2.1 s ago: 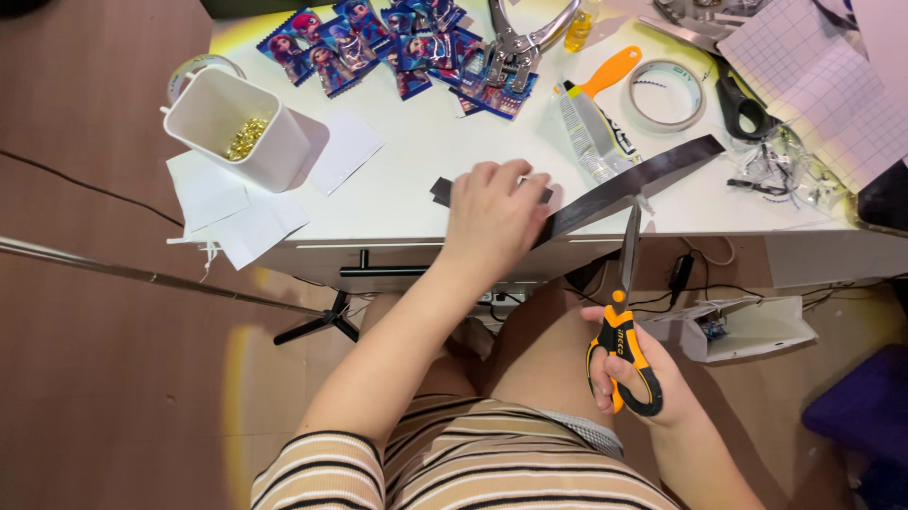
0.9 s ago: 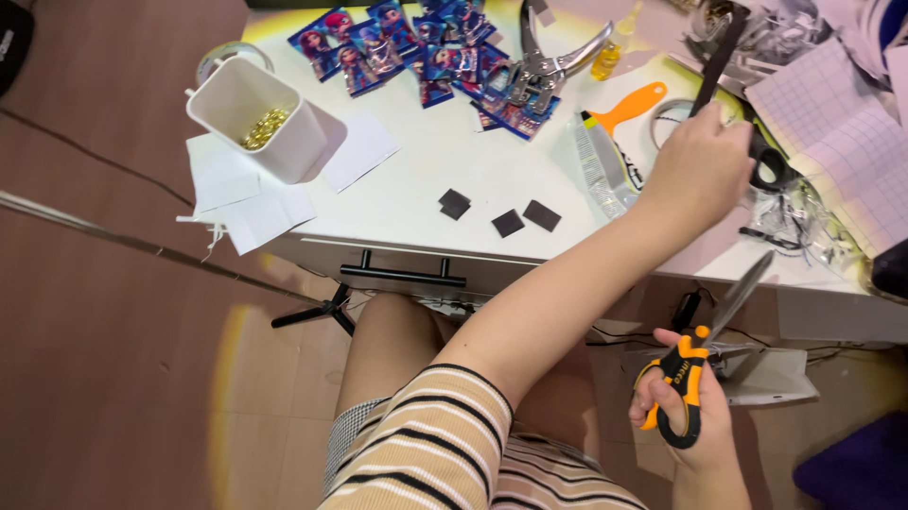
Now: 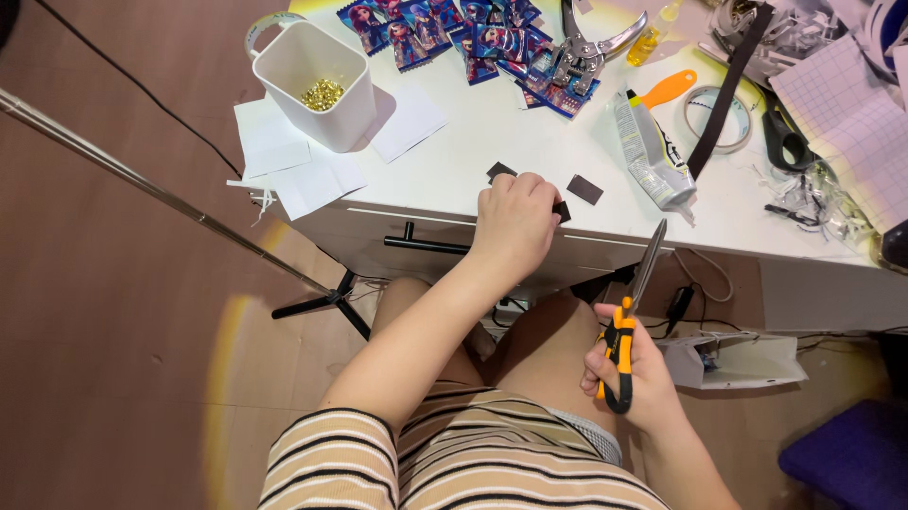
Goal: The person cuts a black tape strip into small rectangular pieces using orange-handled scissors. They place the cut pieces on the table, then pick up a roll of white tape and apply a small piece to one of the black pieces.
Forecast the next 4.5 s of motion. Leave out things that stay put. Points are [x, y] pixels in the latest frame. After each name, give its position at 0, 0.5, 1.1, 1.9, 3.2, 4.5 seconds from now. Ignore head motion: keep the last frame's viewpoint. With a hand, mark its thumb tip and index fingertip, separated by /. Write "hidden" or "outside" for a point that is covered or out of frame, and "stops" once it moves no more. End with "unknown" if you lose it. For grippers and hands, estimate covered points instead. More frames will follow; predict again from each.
orange and black scissors: [624, 316] [674, 292] [625, 307] [539, 363] [546, 360] [647, 308]
small black tape piece: [559, 211] [561, 273] [529, 322] [516, 307] [533, 308] [548, 319]
left hand: [551, 215]/[551, 203] [557, 274]/[553, 248] [512, 315]/[514, 303] [504, 302]/[504, 291] [522, 305]/[521, 294] [538, 323]/[526, 305]
right hand: [589, 354]/[597, 313] [574, 319]/[642, 265] [527, 348]/[581, 283] [533, 442]/[512, 343] [524, 416]/[520, 382] [560, 329]/[604, 300]

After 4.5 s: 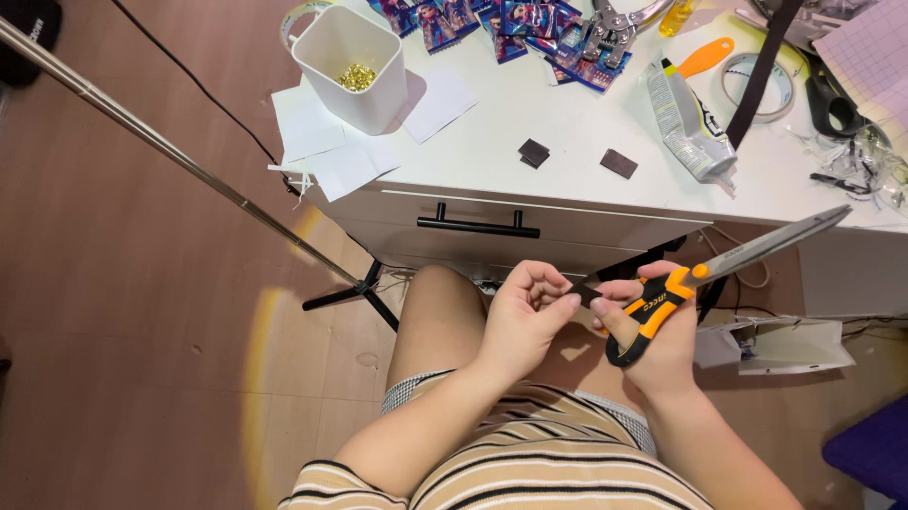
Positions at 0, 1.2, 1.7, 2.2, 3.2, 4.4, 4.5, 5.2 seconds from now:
orange and black scissors: [690, 279] [577, 332] [579, 333] [583, 334] [584, 321] [584, 310] [584, 311] [636, 287]
small black tape piece: [585, 295] [569, 276] [572, 278] [578, 279] [582, 268] hidden hidden [475, 147]
stacked pair of small black tape pieces: [533, 153] [533, 153] [533, 153] [533, 153] [533, 153] [533, 153] [533, 153] [576, 197]
left hand: [575, 298]/[562, 281] [563, 276]/[556, 273] [565, 278]/[559, 275] [572, 281]/[564, 274] [576, 269]/[568, 266] [482, 140]/[479, 145] [502, 140]/[495, 133] [576, 199]/[570, 194]
right hand: [598, 303]/[643, 273] [569, 396]/[547, 313] [566, 395]/[546, 321] [559, 382]/[557, 349] [552, 353]/[557, 324] [553, 347]/[557, 324] [552, 349]/[557, 324] [591, 327]/[598, 297]

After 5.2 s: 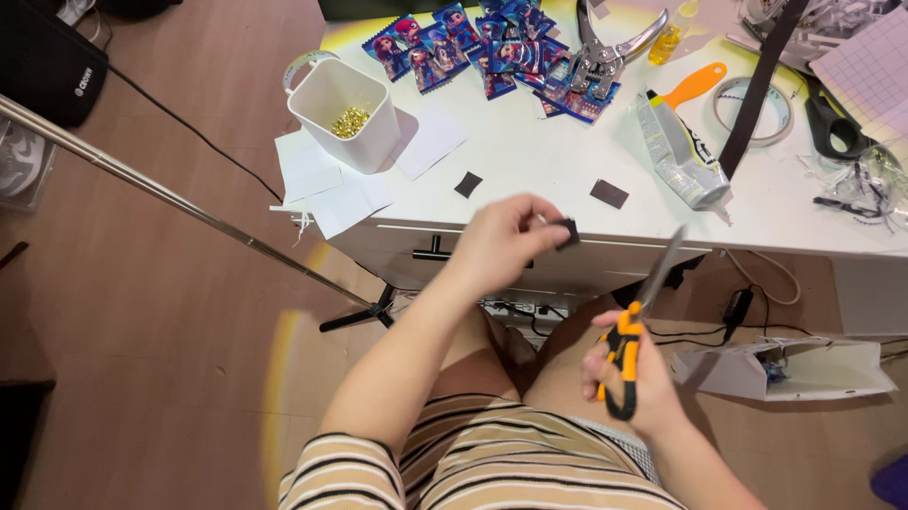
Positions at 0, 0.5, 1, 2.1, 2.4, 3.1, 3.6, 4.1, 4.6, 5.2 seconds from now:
orange and black scissors: [631, 319] [664, 293] [655, 301] [598, 338] [602, 340] [632, 326] [635, 306] [639, 307] [614, 314] [557, 342]
stacked pair of small black tape pieces: [563, 232] [575, 318] [572, 323] [561, 374] [563, 369] [571, 366] [563, 342] [566, 339] [560, 354] [514, 285]
left hand: [563, 234]/[558, 228] [573, 324]/[571, 307] [563, 329]/[560, 305] [550, 369]/[560, 367] [561, 363]/[567, 360] [565, 358]/[570, 365] [571, 356]/[567, 329] [557, 340]/[559, 328] [559, 370]/[565, 334] [516, 282]/[510, 272]
right hand: [585, 360]/[594, 328] [583, 326]/[628, 287] [584, 326]/[624, 297] [580, 371]/[590, 335] [581, 363]/[589, 331] [579, 364]/[604, 327] [580, 347]/[610, 314] [576, 340]/[611, 312] [568, 358]/[592, 318] [541, 400]/[534, 320]

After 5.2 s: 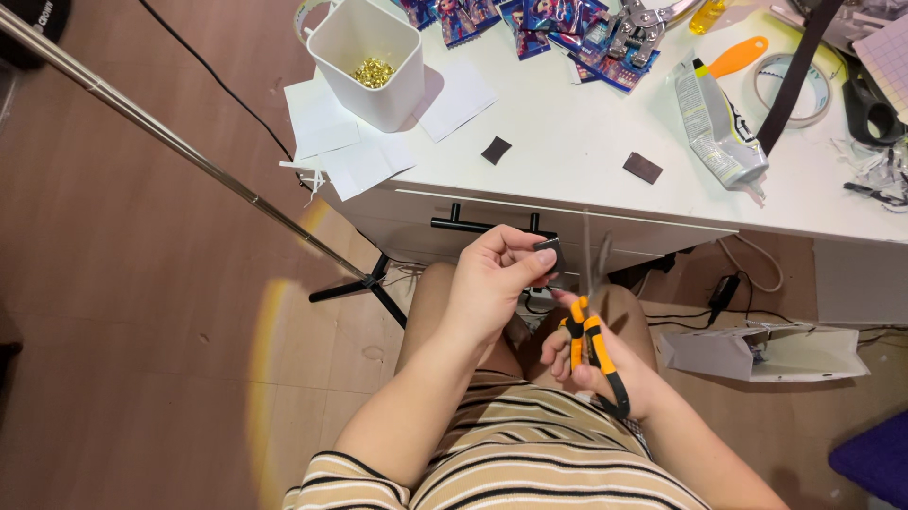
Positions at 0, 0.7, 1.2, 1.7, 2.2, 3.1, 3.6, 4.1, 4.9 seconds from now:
orange and black scissors: [586, 317] [584, 327] [583, 327] [589, 329] [591, 327] [678, 279] [650, 277] [581, 336] [611, 303]
stacked pair of small black tape pieces: [549, 256] [565, 266] [571, 269] [583, 277] [586, 279] [588, 292] [567, 299] [573, 273] [623, 239]
left hand: [551, 254]/[543, 244] [568, 268]/[561, 258] [573, 269]/[565, 260] [585, 275]/[574, 267] [585, 277]/[578, 269] [584, 308]/[578, 294] [563, 310]/[560, 295] [571, 277]/[561, 265] [617, 244]/[610, 231]
right hand: [571, 376]/[558, 295] [564, 375]/[555, 337] [555, 369]/[555, 343] [556, 360]/[563, 342] [556, 358]/[568, 340] [604, 298]/[643, 272] [598, 318]/[610, 263] [570, 398]/[550, 311] [597, 364]/[585, 286]

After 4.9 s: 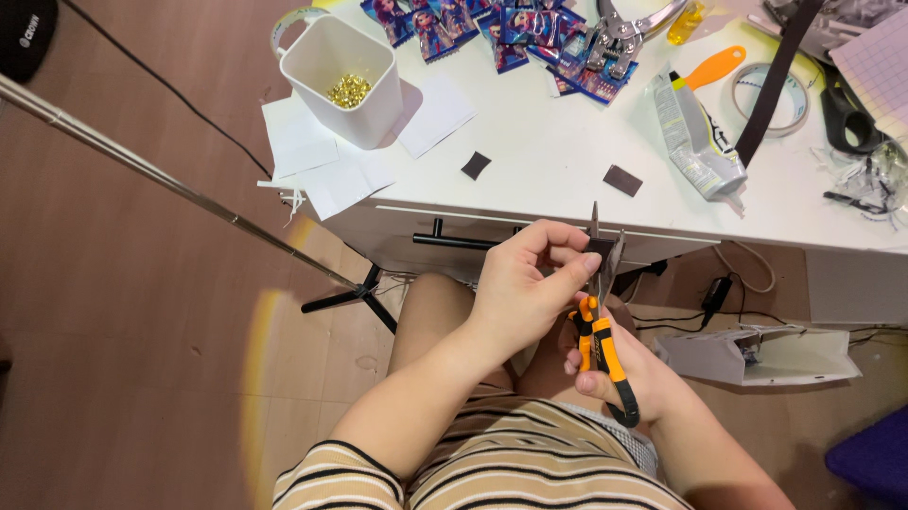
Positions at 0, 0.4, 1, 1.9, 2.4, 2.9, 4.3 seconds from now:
orange and black scissors: [594, 316] [603, 294] [608, 283] [602, 289] [623, 267] [642, 268] [759, 263]
stacked pair of small black tape pieces: [600, 255] [607, 230] [618, 223] [612, 233] [530, 178] [479, 158] [487, 158]
thin black tape sliver: hidden hidden hidden hidden [587, 192] [587, 192] [779, 179]
left hand: [594, 261]/[588, 247] [600, 239]/[593, 227] [614, 227]/[605, 222] [606, 240]/[599, 227] [526, 192]/[524, 178] [466, 168]/[465, 153] [787, 206]/[762, 180]
right hand: [580, 379]/[570, 298] [577, 345]/[567, 297] [574, 320]/[584, 307] [566, 316]/[578, 294] [589, 302]/[587, 281] [606, 304]/[603, 283] [777, 325]/[698, 288]

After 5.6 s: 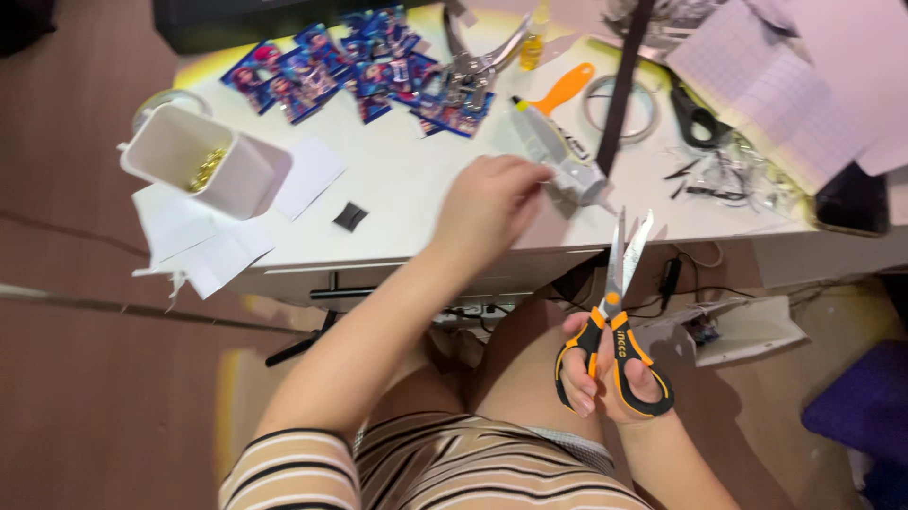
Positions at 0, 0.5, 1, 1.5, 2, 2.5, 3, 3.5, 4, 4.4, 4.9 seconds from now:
orange and black scissors: [613, 309] [551, 321] [544, 326] [519, 334] [517, 339] [518, 342] [525, 345] [514, 349] [509, 356] [520, 349] [525, 336]
stacked pair of small black tape pieces: [350, 215] [353, 212] [351, 221] [349, 211] [346, 201] [332, 205] stops
small black tape piece: [494, 209] [494, 209] [494, 209] [494, 209] [494, 209] [494, 209] [487, 227] [495, 278] [491, 297] [491, 294] [506, 282]
left hand: [540, 192]/[553, 175] [348, 218]/[349, 210] [355, 224]/[354, 224] [340, 236]/[354, 237] [351, 207]/[344, 210] [495, 229]/[500, 195] [485, 236]/[490, 223] [490, 278]/[483, 267] [484, 296]/[482, 285] [486, 296]/[481, 283] [501, 282]/[495, 272]
right hand: [636, 368]/[568, 329] [565, 384]/[516, 346] [556, 390]/[511, 348] [524, 403]/[488, 361] [521, 407]/[488, 362] [518, 408]/[489, 365] [520, 409]/[496, 365] [489, 409]/[492, 346] [490, 424]/[483, 357] [489, 400]/[492, 362] [490, 380]/[499, 359]

